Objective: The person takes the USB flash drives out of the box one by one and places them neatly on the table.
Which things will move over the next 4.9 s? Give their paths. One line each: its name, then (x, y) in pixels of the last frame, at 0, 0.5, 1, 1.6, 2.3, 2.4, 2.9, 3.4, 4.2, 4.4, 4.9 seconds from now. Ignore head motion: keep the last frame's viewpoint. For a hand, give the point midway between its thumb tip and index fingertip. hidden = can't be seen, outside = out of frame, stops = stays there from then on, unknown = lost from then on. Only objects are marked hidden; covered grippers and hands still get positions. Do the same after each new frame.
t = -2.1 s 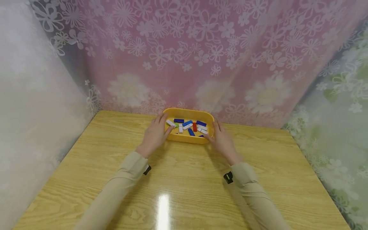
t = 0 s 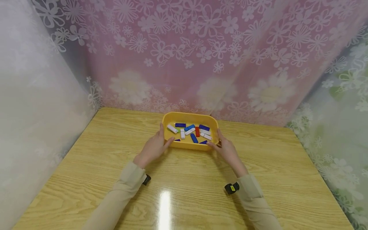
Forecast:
yellow plastic box: (190, 131) (191, 135) (191, 138) stops
dark blue USB flash drive: (177, 140) (177, 145) (177, 148) stops
white USB flash drive: (172, 128) (172, 133) (173, 136) (172, 138) (172, 138) (172, 138) (172, 138) (172, 138) hidden hidden hidden
green USB flash drive: (178, 130) (179, 135) (179, 138) stops
white USB flash drive: (183, 134) (183, 138) (183, 141) (183, 143) stops
dark blue USB flash drive: (181, 125) (181, 129) (181, 132) stops
left hand: (172, 130) (172, 135) (171, 139) (171, 141) (171, 142) (171, 142) (171, 142) (171, 142) (186, 135) (188, 139) (182, 151)
right hand: (217, 135) (218, 140) (219, 144) (219, 146) (219, 146) (218, 146) (204, 157) stops

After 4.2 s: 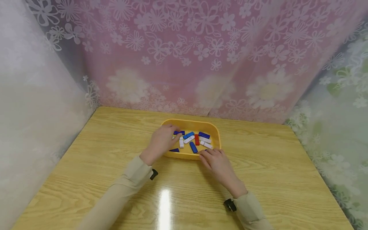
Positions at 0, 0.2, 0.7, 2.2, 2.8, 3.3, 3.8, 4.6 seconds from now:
dark blue USB flash drive: (175, 150) (175, 150) (176, 149) (153, 156) (149, 170) stops
left hand: (184, 134) (186, 138) (181, 149) (161, 152) (157, 165) (155, 160) (162, 141) (179, 135)

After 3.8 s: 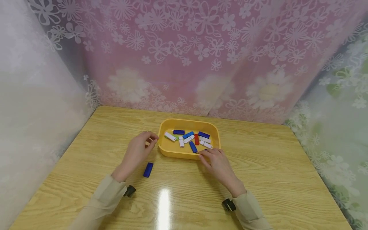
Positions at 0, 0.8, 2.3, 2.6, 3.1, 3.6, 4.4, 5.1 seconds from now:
white USB flash drive: hidden (173, 137) (169, 138) (161, 148) (156, 163) (156, 167) stops
left hand: (162, 140) (179, 134) (178, 134) (170, 143) (164, 160) (164, 164) (161, 151) (176, 127)

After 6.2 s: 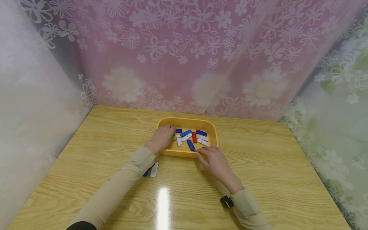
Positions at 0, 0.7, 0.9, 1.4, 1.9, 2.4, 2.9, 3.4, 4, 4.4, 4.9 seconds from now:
green USB flash drive: (174, 137) (174, 133) (174, 136) (170, 156) (165, 169) (165, 169) (162, 170) stops
left hand: (176, 136) (182, 130) (181, 131) (178, 150) (172, 164) (173, 168) (170, 169) (167, 148) (183, 133) (182, 142) (185, 137)

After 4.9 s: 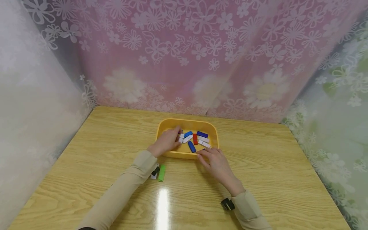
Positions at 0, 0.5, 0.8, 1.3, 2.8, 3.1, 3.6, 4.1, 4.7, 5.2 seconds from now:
white USB flash drive: (181, 139) (183, 136) (182, 142) (174, 157) (169, 173) stops
left hand: (186, 138) (188, 134) (189, 139) (182, 153) (177, 170) (176, 163) (177, 141) (186, 131) (183, 134) (184, 138)

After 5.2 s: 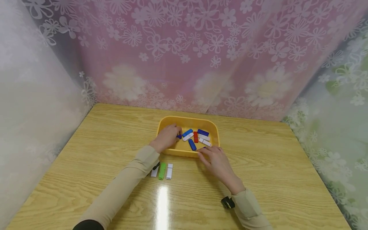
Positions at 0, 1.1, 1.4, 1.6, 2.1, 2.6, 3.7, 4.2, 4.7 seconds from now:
dark blue USB flash drive: (179, 136) (183, 152) (181, 164) (180, 168) (178, 171) stops
left hand: (184, 136) (191, 149) (189, 161) (187, 166) (185, 168) (184, 169) (179, 150) stops
right hand: (201, 153) (201, 153) (201, 153) (201, 153) (202, 153) (201, 153) (202, 153) (201, 153) (196, 141)

